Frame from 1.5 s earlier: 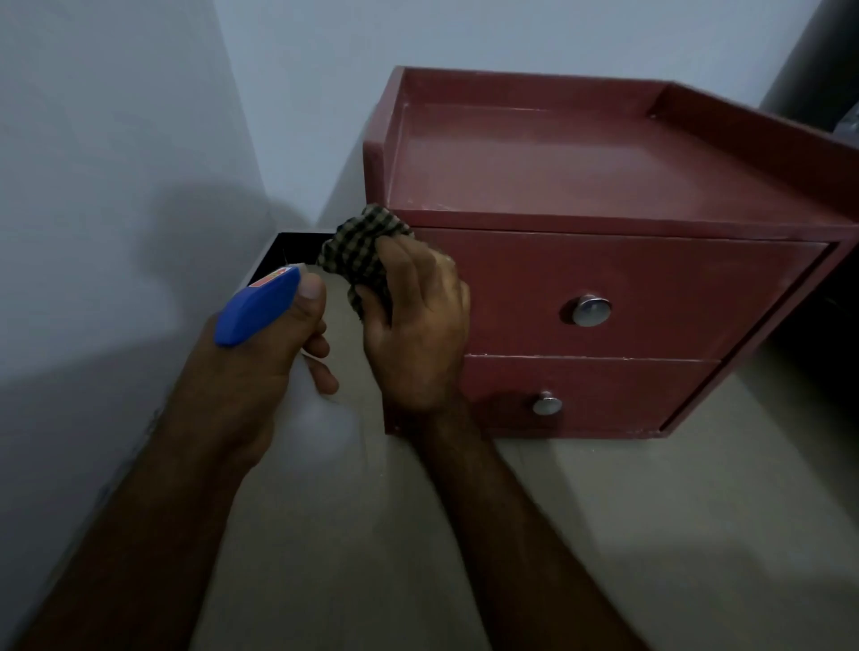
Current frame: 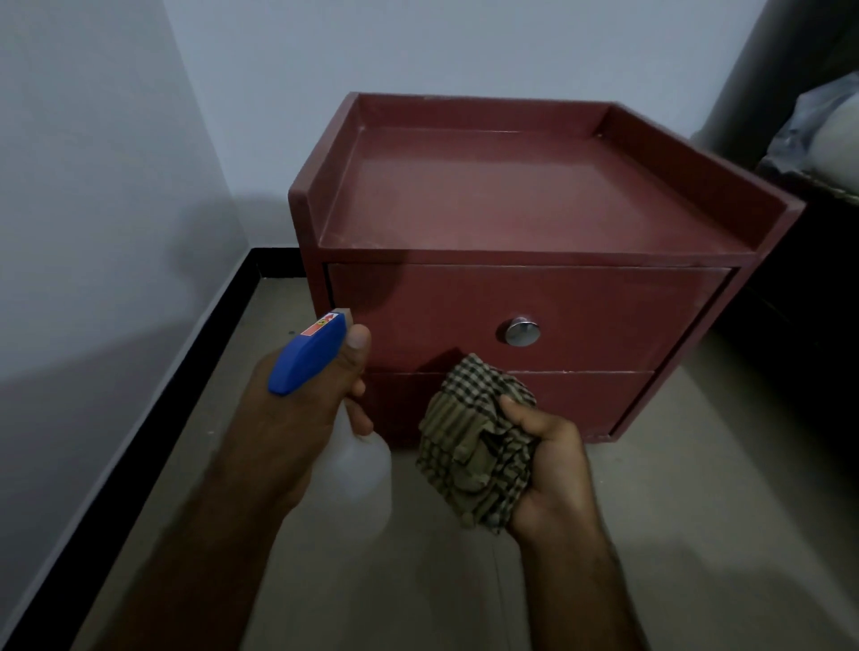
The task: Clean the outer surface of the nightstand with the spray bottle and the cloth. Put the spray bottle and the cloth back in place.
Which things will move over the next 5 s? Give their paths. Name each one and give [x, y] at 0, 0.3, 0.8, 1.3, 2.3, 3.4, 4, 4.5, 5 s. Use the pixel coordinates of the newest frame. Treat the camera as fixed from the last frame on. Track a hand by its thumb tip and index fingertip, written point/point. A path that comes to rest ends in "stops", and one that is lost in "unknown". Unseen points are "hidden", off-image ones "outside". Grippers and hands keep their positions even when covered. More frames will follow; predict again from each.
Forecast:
translucent spray bottle with blue head: [338, 432] [353, 361] hidden hidden hidden hidden hidden hidden hidden
checkered cloth: [475, 443] [498, 410] outside hidden hidden hidden hidden hidden hidden
left hand: [357, 331]/[356, 316] [375, 237]/[375, 256] unknown
right hand: [497, 408]/[460, 397] [514, 363]/[471, 354] outside unknown

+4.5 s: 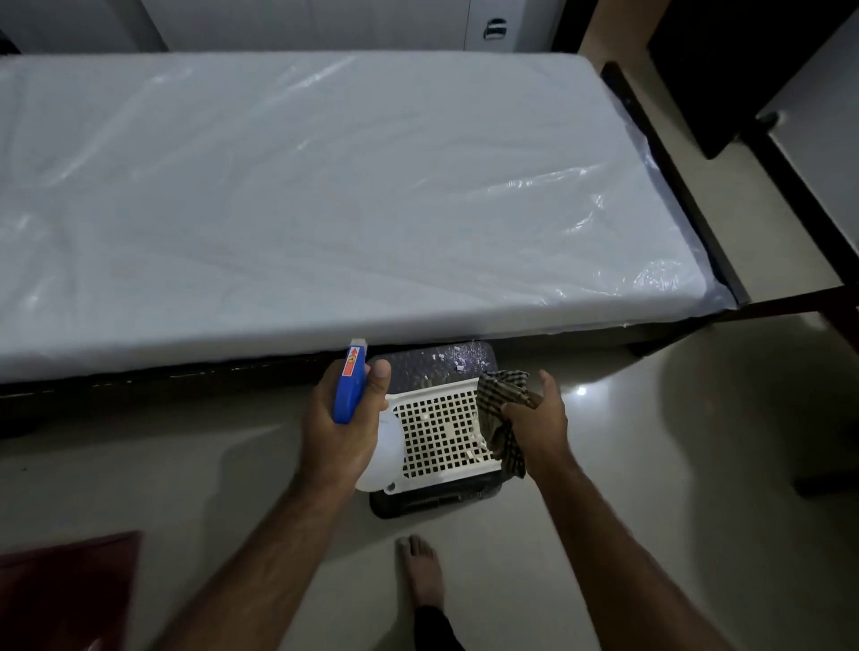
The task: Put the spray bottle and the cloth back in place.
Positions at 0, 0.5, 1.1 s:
translucent spray bottle with blue head: [368, 421] [402, 410] [417, 419]
checkered cloth: [505, 419] [470, 423] [472, 417]
left hand: [384, 365]/[377, 380] [413, 373]/[407, 385] [438, 400]/[418, 396]
right hand: [509, 415]/[542, 373] [478, 416]/[487, 380] [488, 418]/[497, 381]

